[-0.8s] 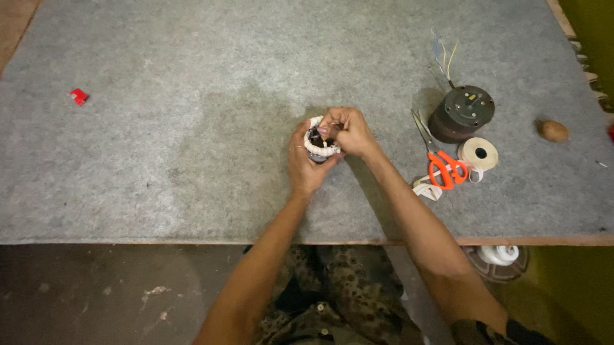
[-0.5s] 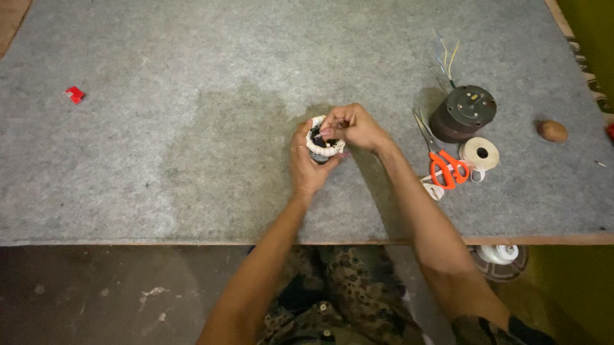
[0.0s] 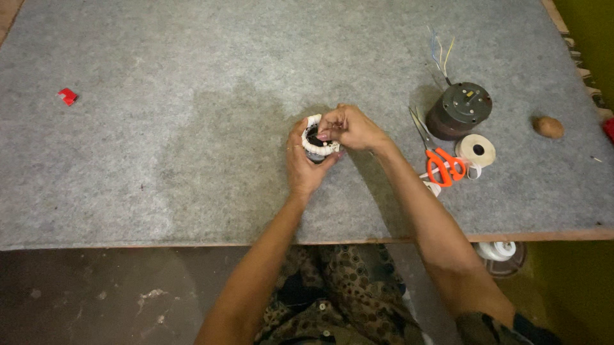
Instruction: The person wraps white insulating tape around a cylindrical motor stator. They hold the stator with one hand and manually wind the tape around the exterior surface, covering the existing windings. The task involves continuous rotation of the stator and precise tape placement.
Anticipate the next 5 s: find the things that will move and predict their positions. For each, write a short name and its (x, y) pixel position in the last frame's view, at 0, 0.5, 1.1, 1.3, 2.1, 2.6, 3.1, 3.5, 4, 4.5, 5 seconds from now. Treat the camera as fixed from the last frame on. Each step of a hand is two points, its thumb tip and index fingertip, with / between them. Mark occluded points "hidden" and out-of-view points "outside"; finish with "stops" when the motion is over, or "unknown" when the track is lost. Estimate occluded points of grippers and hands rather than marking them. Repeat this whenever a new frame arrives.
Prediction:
right hand: (322, 139)/(323, 138) (327, 128)/(325, 121) (326, 157)/(338, 153) (328, 156)/(338, 155) (331, 154)/(337, 155) (335, 153)/(339, 151) (340, 149)/(326, 144) (338, 159)/(328, 143) (332, 158)/(328, 146) (331, 155)/(337, 147) (329, 155)/(336, 157)

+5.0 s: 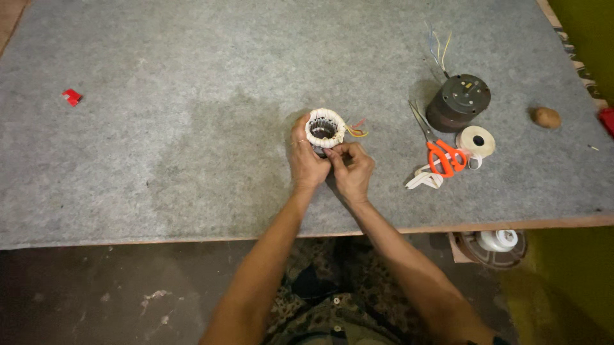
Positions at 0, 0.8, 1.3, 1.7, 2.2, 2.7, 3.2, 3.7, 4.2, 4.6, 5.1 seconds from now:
strip of white insulating tape: hidden (331, 142) (333, 144) (330, 143) (334, 145) (329, 134) (331, 126) (331, 124) (326, 129) (328, 126) (330, 125)
left hand: (328, 147)/(305, 115) (329, 146)/(305, 115) (338, 147)/(305, 117) (330, 148)/(304, 115) (339, 151)/(304, 115) (340, 150)/(323, 131) (330, 133)/(328, 129) (337, 123)/(328, 116) (342, 165)/(318, 96) (335, 147)/(322, 106) (334, 150)/(321, 108)
right hand: (329, 150)/(336, 151) (330, 148)/(334, 151) (337, 149)/(337, 152) (328, 153)/(333, 156) (339, 151)/(346, 156) (335, 120)/(339, 121) (363, 87)/(354, 92) (327, 136)/(329, 127) (331, 120)/(326, 125) (329, 108)/(326, 119) (331, 109)/(327, 116)

